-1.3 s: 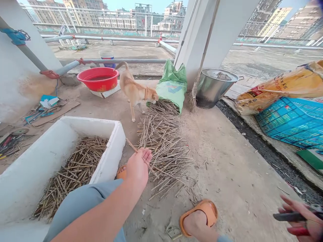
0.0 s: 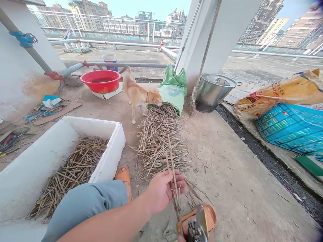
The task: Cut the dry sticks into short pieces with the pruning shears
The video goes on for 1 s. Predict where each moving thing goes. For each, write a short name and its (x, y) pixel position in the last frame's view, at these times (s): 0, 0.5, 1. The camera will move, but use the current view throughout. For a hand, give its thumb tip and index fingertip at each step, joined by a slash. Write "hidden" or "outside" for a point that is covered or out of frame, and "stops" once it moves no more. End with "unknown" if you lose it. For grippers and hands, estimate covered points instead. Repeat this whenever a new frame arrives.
small bunch of dry sticks: (174, 185) (174, 185) (179, 175)
left hand: (175, 173)/(178, 172) (178, 174)/(181, 174) (180, 182)/(182, 187)

